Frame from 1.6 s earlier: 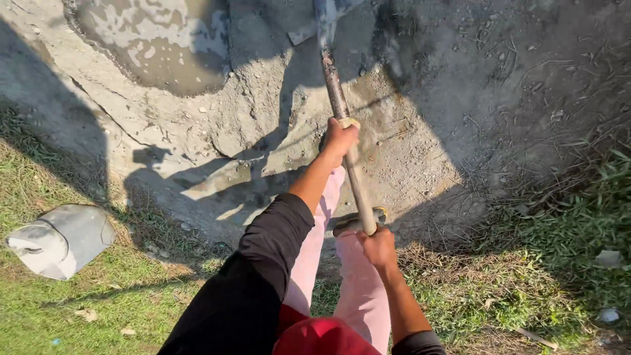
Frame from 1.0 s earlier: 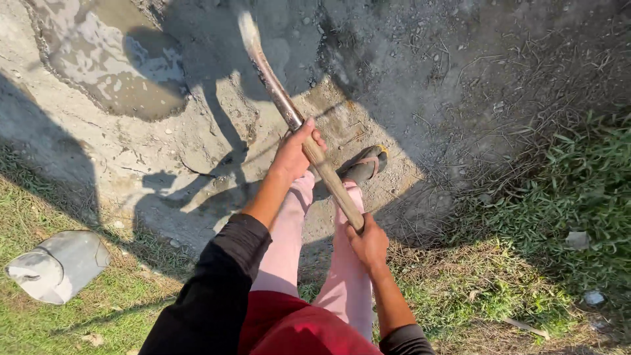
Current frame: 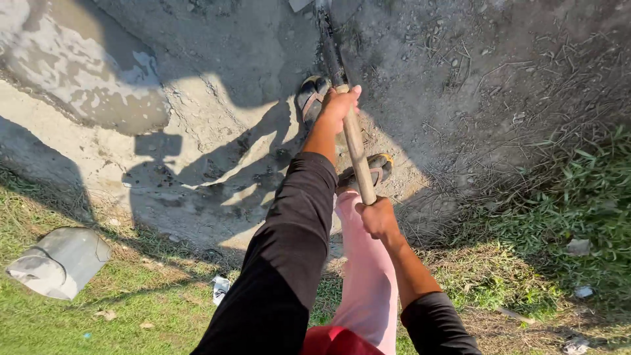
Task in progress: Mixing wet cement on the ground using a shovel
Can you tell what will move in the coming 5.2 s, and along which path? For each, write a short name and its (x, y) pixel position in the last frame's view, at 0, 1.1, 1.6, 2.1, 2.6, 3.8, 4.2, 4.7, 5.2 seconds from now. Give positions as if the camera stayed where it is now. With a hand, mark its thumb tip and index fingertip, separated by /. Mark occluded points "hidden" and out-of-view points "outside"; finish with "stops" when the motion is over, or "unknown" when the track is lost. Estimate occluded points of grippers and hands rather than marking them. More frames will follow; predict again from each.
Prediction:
shovel with wooden handle: (335, 73) outside (443, 14) outside outside outside outside outside outside
left hand: (360, 88)/(348, 95) outside (482, 44)/(469, 57) (469, 3)/(456, 26) outside outside outside outside outside
right hand: (361, 210)/(362, 215) (370, 135)/(387, 123) (477, 179)/(484, 190) (460, 158)/(468, 168) (350, 92)/(356, 98) outside outside outside outside

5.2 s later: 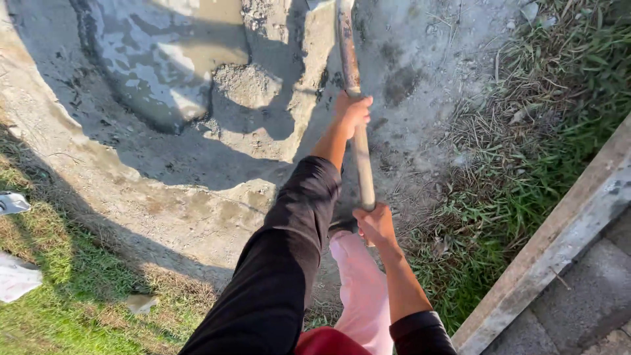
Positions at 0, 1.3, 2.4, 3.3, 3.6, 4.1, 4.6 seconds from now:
shovel with wooden handle: (352, 77) (403, 82) (300, 54) (409, 158) (387, 116) (375, 117) (358, 53)
left hand: (374, 94)/(366, 98) (419, 107)/(414, 105) (336, 62)/(326, 75) (428, 180)/(420, 182) (403, 126)/(398, 132) (401, 129)/(393, 136) (392, 49)/(385, 73)
right hand: (359, 214)/(360, 224) (401, 199)/(408, 208) (354, 219)/(367, 213) (406, 269)/(412, 278) (383, 230)/(387, 233) (398, 260)/(403, 259) (427, 204)/(442, 198)

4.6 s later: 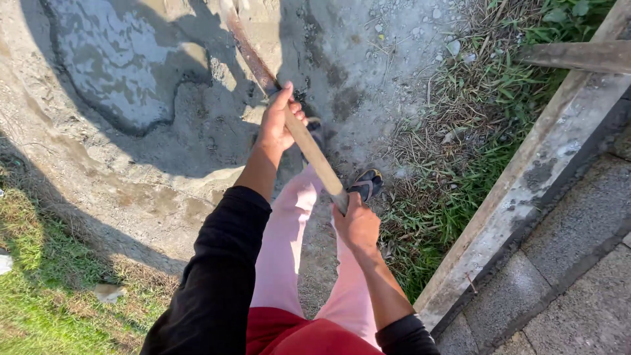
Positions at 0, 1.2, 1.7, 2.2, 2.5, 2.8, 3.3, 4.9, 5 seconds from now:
shovel with wooden handle: (268, 83) (320, 5) outside outside outside outside outside outside outside
left hand: (293, 82)/(292, 100) (348, 32)/(344, 45) outside outside outside outside outside outside/(353, 6) outside
right hand: (332, 211)/(347, 206) (348, 122)/(354, 127) (327, 101)/(342, 99) (435, 103)/(448, 106) (417, 92)/(420, 90) (382, 48)/(391, 52) (388, 27)/(394, 43) (377, 94)/(386, 97) (390, 88)/(395, 94)

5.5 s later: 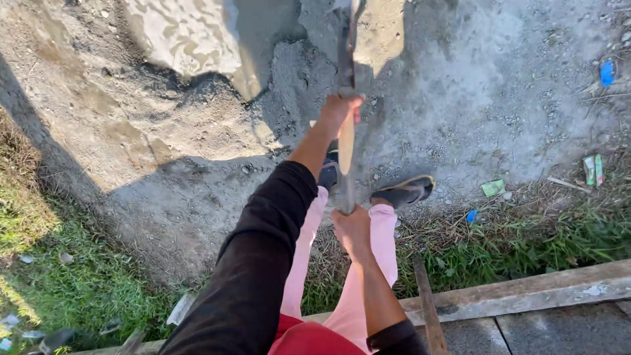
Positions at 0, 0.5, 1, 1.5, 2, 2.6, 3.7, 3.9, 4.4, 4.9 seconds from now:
shovel with wooden handle: (346, 79) (432, 97) (456, 133) (442, 49) (404, 86) (397, 112) (427, 90) (429, 96) (413, 62) (472, 44)
left hand: (364, 99)/(359, 108) (458, 120)/(454, 130) (474, 153)/(466, 155) (464, 66)/(450, 74) (438, 88)/(427, 99) (422, 101)/(439, 112) (445, 112)/(438, 117) (445, 125)/(443, 129) (436, 84)/(434, 94) (508, 48)/(502, 62)
right hand: (333, 213)/(340, 218) (434, 231)/(444, 238) (432, 242)/(433, 248) (460, 180)/(463, 185) (507, 202)/(514, 202) (535, 192)/(549, 174) (437, 211)/(439, 215) (435, 223)/(439, 227) (450, 210)/(454, 204) (527, 183)/(534, 179)

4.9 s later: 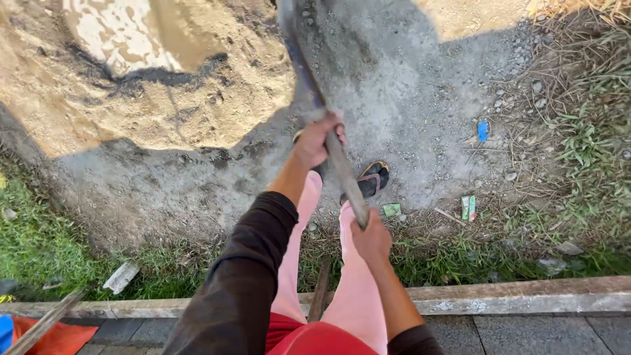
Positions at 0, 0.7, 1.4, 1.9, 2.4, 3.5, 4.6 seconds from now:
shovel with wooden handle: (319, 105) (372, 77) (302, 24) outside (435, 11) outside outside
left hand: (342, 114)/(337, 125) (383, 103)/(378, 103) (325, 59)/(320, 61) outside (459, 29)/(440, 35) outside outside
right hand: (352, 221)/(363, 217) (355, 190)/(363, 194) (322, 167)/(324, 171) (322, 97)/(339, 84) (450, 152)/(460, 157) outside outside

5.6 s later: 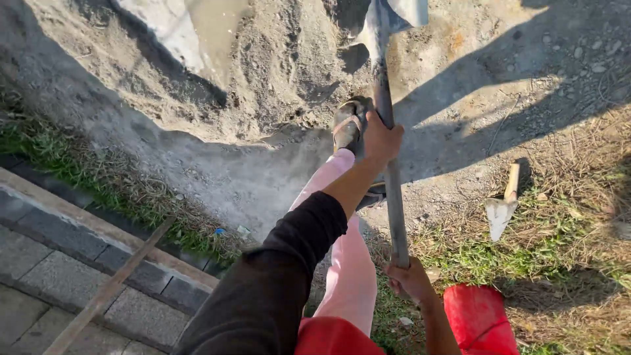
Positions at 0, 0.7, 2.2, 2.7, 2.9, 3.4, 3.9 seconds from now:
shovel with wooden handle: (385, 108) (275, 152) (341, 170) (287, 172) (346, 174) (405, 165) (372, 114)
left hand: (399, 125)/(382, 125) (285, 146)/(294, 155) (352, 189)/(347, 188) (303, 172)/(304, 180) (365, 187)/(359, 190) (403, 189)/(399, 181) (380, 143)/(372, 131)
right hand: (385, 268)/(394, 274) (390, 256)/(402, 247) (303, 291)/(306, 296) (299, 291)/(311, 285) (350, 286)/(360, 280) (355, 262)/(356, 272) (343, 244)/(346, 248)

